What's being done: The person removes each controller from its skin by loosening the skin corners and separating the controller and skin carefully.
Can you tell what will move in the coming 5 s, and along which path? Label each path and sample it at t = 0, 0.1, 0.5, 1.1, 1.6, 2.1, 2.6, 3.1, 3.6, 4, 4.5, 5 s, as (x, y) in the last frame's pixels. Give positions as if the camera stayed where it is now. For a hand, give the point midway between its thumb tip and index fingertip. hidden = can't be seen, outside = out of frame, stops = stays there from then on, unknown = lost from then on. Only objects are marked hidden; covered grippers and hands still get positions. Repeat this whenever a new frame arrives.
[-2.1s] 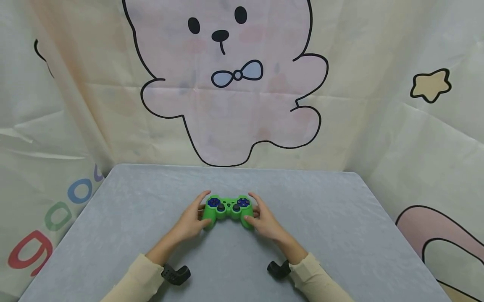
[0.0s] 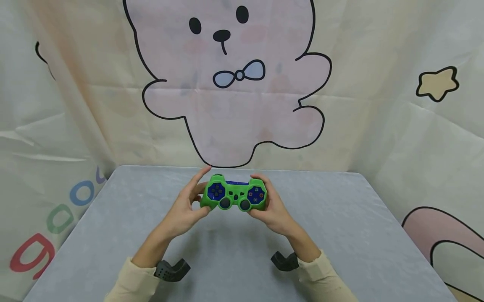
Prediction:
blue game controller: (236, 194) (236, 194) (233, 200) (231, 208) (230, 210) (228, 217) (227, 217) (225, 223) (223, 225) (221, 226) (229, 215) (232, 212)
green silicone controller skin: (235, 196) (235, 197) (233, 204) (231, 211) (231, 214) (229, 220) (228, 221) (226, 227) (223, 228) (222, 229) (230, 218) (231, 216)
left hand: (212, 187) (212, 187) (209, 181) (209, 183) (211, 190) (210, 194) (207, 201) (207, 207) (209, 209) (205, 207) (205, 211) (206, 211)
right hand: (252, 193) (252, 194) (251, 195) (248, 200) (248, 202) (246, 205) (245, 206) (237, 212) (237, 213) (237, 214) (244, 207) (247, 205)

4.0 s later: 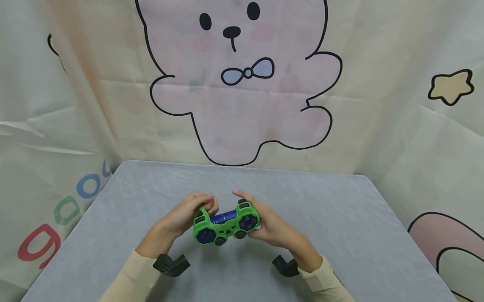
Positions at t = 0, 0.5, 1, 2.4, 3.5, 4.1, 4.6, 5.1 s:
blue game controller: (227, 225) (235, 214) (238, 211) (245, 199) (242, 191) (238, 199) (244, 207) (246, 214)
green silicone controller skin: (228, 228) (236, 217) (237, 215) (242, 203) (242, 195) (238, 202) (244, 211) (245, 219)
left hand: (211, 205) (212, 210) (212, 209) (210, 201) (227, 192) (226, 198) (231, 204) (233, 211)
right hand: (243, 214) (251, 206) (253, 205) (262, 193) (260, 190) (259, 197) (266, 206) (272, 210)

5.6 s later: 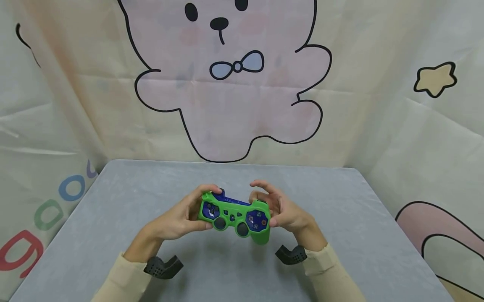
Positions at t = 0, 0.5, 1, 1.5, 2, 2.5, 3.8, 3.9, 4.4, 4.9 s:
blue game controller: (234, 213) (231, 217) (236, 216) (234, 213) (236, 209) (232, 207) (230, 188) (230, 187) (232, 190) (241, 182)
green silicone controller skin: (234, 218) (230, 222) (236, 220) (234, 217) (236, 213) (232, 210) (230, 192) (230, 191) (232, 194) (240, 186)
left hand: (220, 210) (217, 213) (222, 215) (221, 214) (222, 210) (218, 206) (216, 191) (215, 189) (218, 193) (213, 182)
right hand: (262, 204) (259, 213) (264, 200) (262, 200) (264, 201) (262, 206) (260, 193) (257, 192) (252, 193) (259, 185)

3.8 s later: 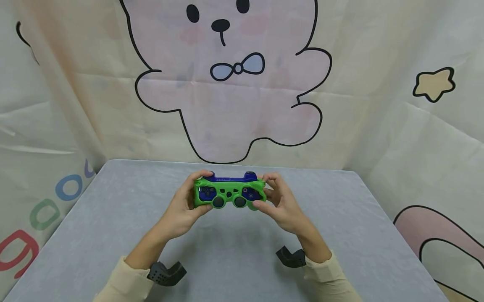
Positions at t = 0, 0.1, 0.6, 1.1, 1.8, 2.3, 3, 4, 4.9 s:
blue game controller: (230, 190) (230, 188) (232, 192) (240, 184) (238, 182) (229, 190) (225, 194) (233, 184) (233, 191)
green silicone controller skin: (230, 194) (230, 193) (232, 196) (240, 187) (238, 186) (229, 196) (225, 199) (233, 188) (232, 198)
right hand: (260, 195) (257, 193) (252, 194) (259, 187) (256, 187) (246, 194) (242, 196) (253, 186) (250, 195)

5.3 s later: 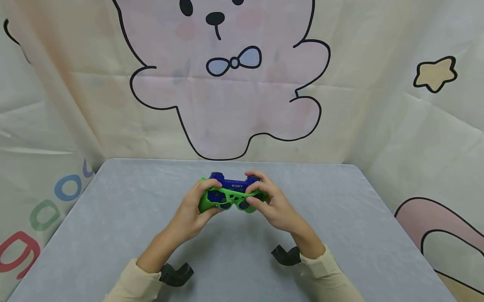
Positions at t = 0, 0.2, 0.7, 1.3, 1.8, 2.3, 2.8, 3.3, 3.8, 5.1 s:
blue game controller: (234, 191) (236, 191) (231, 186) (231, 184) (232, 184) (233, 184) (232, 186) (233, 184) (237, 182) (246, 167)
green silicone controller skin: (232, 199) (233, 199) (228, 197) (231, 190) (232, 190) (232, 189) (230, 192) (232, 191) (236, 188) (243, 173)
left hand: (224, 198) (225, 198) (220, 193) (219, 193) (213, 184) (209, 188) (206, 195) (206, 201) (208, 182) (211, 181)
right hand: (250, 198) (251, 195) (248, 204) (253, 186) (253, 187) (251, 186) (250, 187) (253, 185) (257, 183) (265, 173)

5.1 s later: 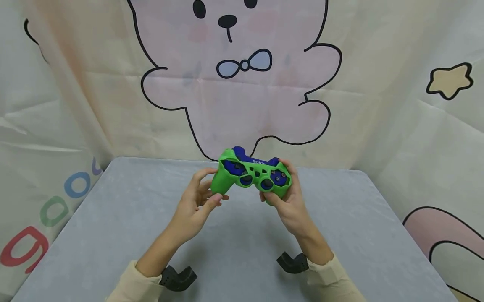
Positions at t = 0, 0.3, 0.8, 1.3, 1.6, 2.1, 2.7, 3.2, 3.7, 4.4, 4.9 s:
blue game controller: (256, 169) (255, 175) (254, 176) (255, 178) (256, 176) (262, 171) (257, 173) (244, 189) (243, 190) stops
green silicone controller skin: (253, 175) (252, 180) (251, 182) (251, 184) (252, 181) (258, 176) (253, 179) (243, 197) (241, 198) stops
left hand: (220, 183) (222, 183) (223, 188) (224, 189) (224, 186) (228, 186) (224, 184) (231, 198) (230, 196) (230, 200) (226, 196)
right hand: (274, 176) (273, 180) (272, 184) (270, 184) (271, 181) (276, 175) (275, 176) (262, 191) (262, 190) (270, 199) (275, 181)

